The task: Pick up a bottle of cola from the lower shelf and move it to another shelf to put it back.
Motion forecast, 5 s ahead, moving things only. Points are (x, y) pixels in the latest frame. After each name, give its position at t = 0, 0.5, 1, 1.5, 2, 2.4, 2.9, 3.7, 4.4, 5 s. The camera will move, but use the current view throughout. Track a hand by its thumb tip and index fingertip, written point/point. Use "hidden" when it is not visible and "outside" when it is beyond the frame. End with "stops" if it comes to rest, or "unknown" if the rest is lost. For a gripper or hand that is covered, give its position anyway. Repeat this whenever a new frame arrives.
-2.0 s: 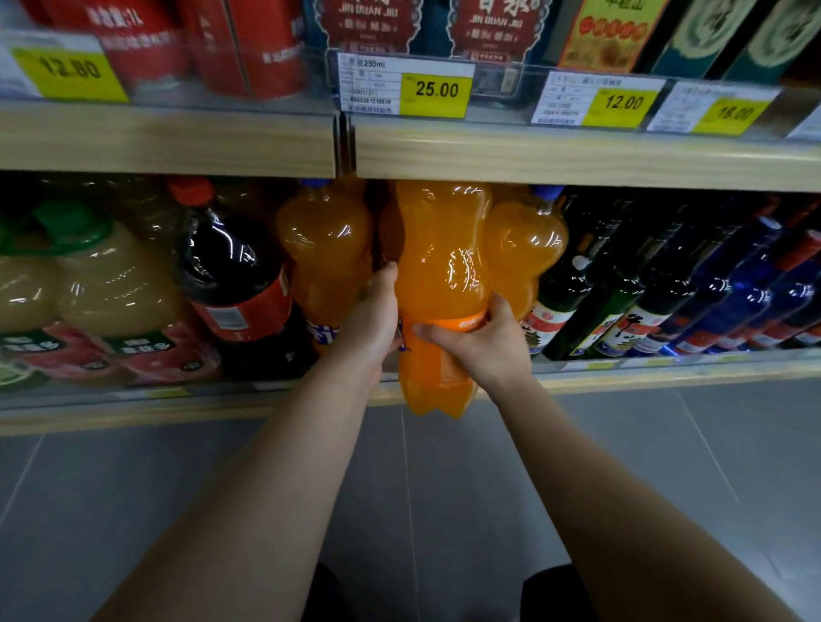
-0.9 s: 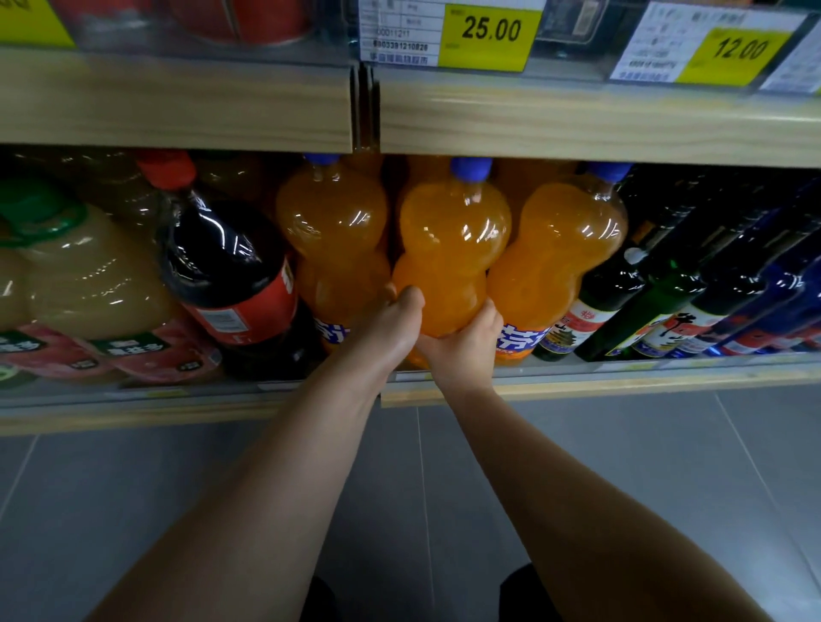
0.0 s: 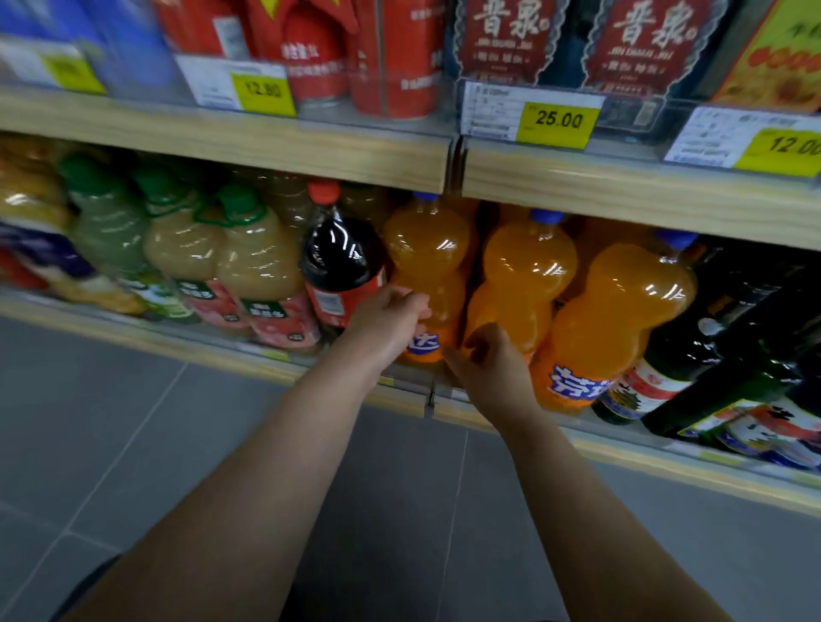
large cola bottle with red label: (344, 272) (344, 272) (353, 268) (333, 273) (284, 326) (300, 353) (319, 329) (208, 391) (204, 373) hidden
left hand: (424, 293)/(429, 295) (317, 261)/(310, 252) (334, 238)/(320, 199) (318, 232)/(308, 213) (243, 334)/(214, 305) (211, 395)/(181, 363) (261, 326)/(232, 312) (134, 278)/(111, 265) (125, 324)/(145, 266) unknown
right hand: (443, 344)/(462, 340) (373, 301)/(379, 300) (369, 319)/(378, 323) (360, 348)/(371, 336) (326, 386)/(371, 321) (332, 321)/(303, 362) (345, 311)/(313, 349) (182, 473)/(229, 372) (135, 447)/(208, 354) unknown

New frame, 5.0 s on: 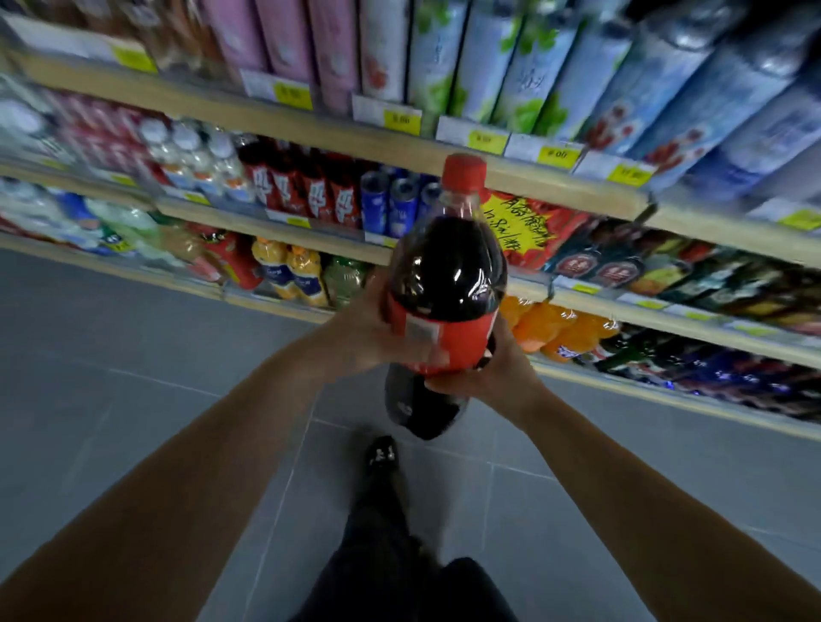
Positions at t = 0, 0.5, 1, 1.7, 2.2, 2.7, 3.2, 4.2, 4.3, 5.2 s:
large cola bottle with red label: (444, 308) (203, 549) outside outside outside outside outside outside outside outside
left hand: (444, 359)/(429, 252) outside/(153, 538) outside outside outside outside outside outside outside outside
right hand: (433, 391)/(457, 313) outside/(278, 504) outside outside outside outside outside outside outside outside

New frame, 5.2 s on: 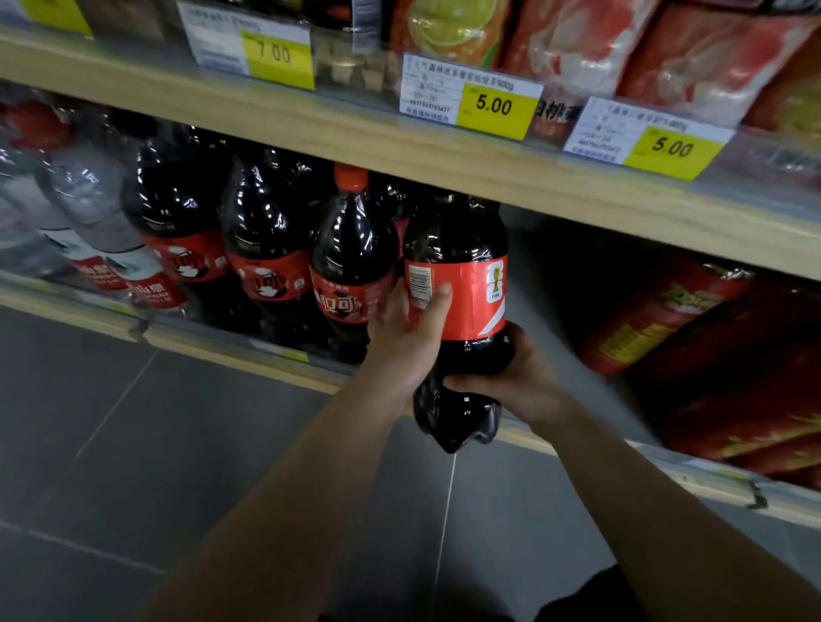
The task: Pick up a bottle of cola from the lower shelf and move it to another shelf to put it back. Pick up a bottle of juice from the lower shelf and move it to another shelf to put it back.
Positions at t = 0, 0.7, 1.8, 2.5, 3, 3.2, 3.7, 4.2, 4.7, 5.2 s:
large cola bottle with red label: (457, 305) (453, 285) (441, 292) (459, 297) (459, 297) (459, 297) (459, 297) hidden hidden hidden
left hand: (448, 278)/(414, 265) (430, 308)/(431, 269) (437, 333)/(426, 288) (715, 315)/(773, 290) unknown
right hand: (448, 388)/(473, 328) (429, 355)/(474, 302) (440, 371)/(455, 338) outside unknown

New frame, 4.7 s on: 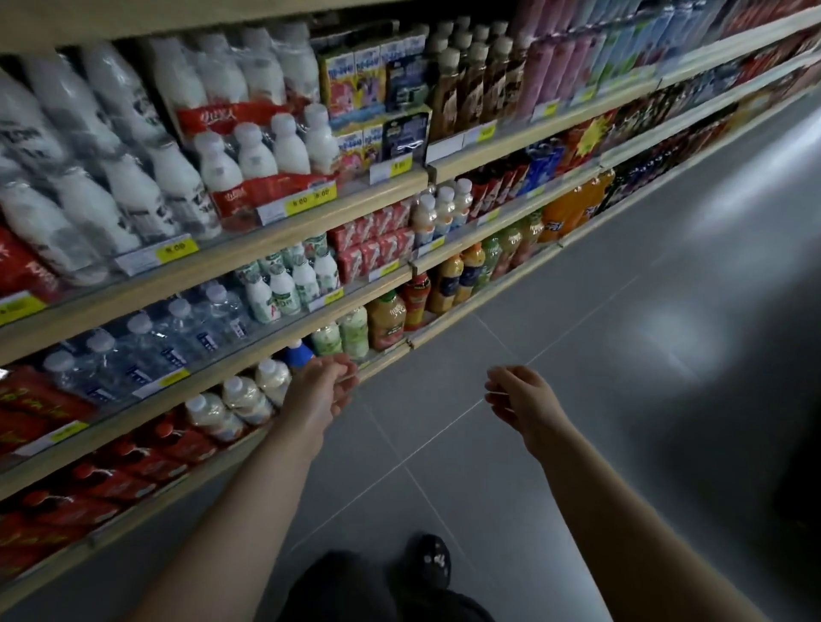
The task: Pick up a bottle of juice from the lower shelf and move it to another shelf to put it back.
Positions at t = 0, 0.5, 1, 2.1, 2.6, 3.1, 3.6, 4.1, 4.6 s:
peach juice bottle with green cap: (386, 319) (386, 319) (386, 319) (389, 311) (401, 316) (421, 331) (464, 333) (560, 257) (644, 215)
left hand: (341, 369)/(350, 359) (369, 296)/(376, 287) (388, 329)/(392, 321) (400, 304)/(380, 315) (403, 312)/(394, 316) (423, 322)/(409, 325) (465, 313)/(451, 323) (563, 223)/(546, 238) (646, 176)/(620, 195)
right hand: (487, 371)/(486, 375) (447, 289)/(447, 292) (412, 313)/(411, 316) (400, 309)/(398, 310) (411, 310)/(409, 310) (434, 325)/(430, 326) (479, 320)/(476, 328) (584, 241)/(579, 255) (664, 198)/(656, 204)

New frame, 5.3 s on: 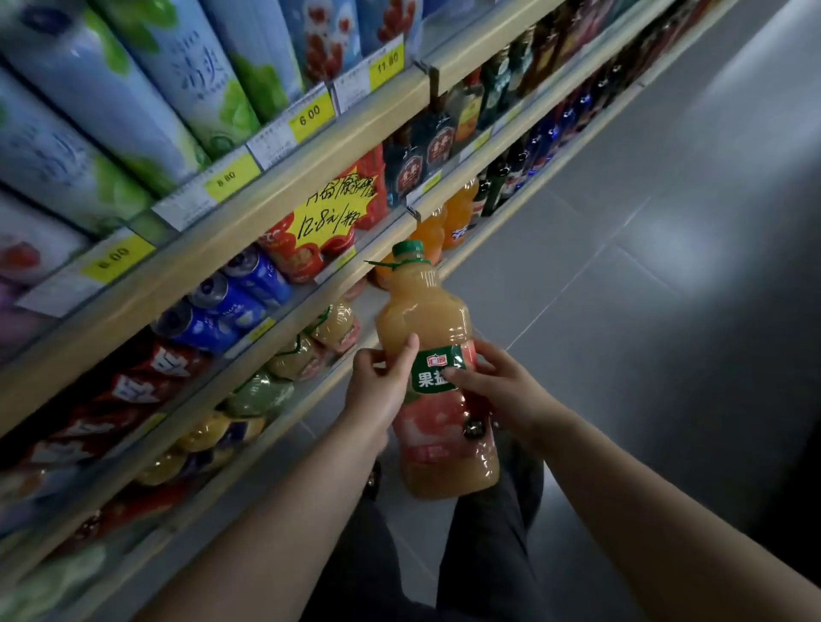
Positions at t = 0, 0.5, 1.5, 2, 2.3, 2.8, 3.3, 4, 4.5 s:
peach juice bottle with green cap: (434, 376) (443, 351) (386, 307) (369, 278) (366, 272) (366, 274) (365, 271) (366, 278) (367, 279)
left hand: (413, 331)/(396, 348) (426, 317)/(422, 342) (387, 311)/(369, 315) (384, 303)/(368, 302) (385, 304)/(369, 305) (387, 303)/(369, 298) (382, 310)/(373, 297) stops
right hand: (446, 377)/(446, 344) (455, 336)/(448, 321) (400, 334)/(395, 313) (390, 314)/(390, 289) (390, 311)/(389, 287) (390, 316)/(384, 289) (387, 284)/(382, 282) (385, 290)/(385, 290) (384, 289)/(394, 288)

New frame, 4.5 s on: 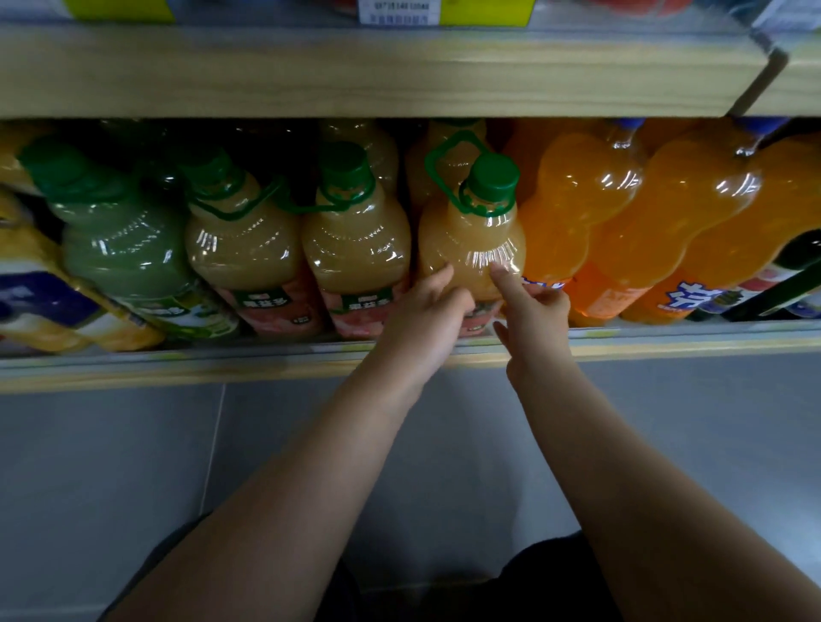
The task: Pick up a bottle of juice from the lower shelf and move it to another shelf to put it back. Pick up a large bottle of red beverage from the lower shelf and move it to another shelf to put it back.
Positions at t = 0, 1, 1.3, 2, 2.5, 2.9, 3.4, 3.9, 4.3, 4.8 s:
peach juice bottle with green cap: (471, 254) (472, 278) (472, 278) (472, 278) (472, 278) (472, 278) (472, 278) (472, 278) hidden hidden

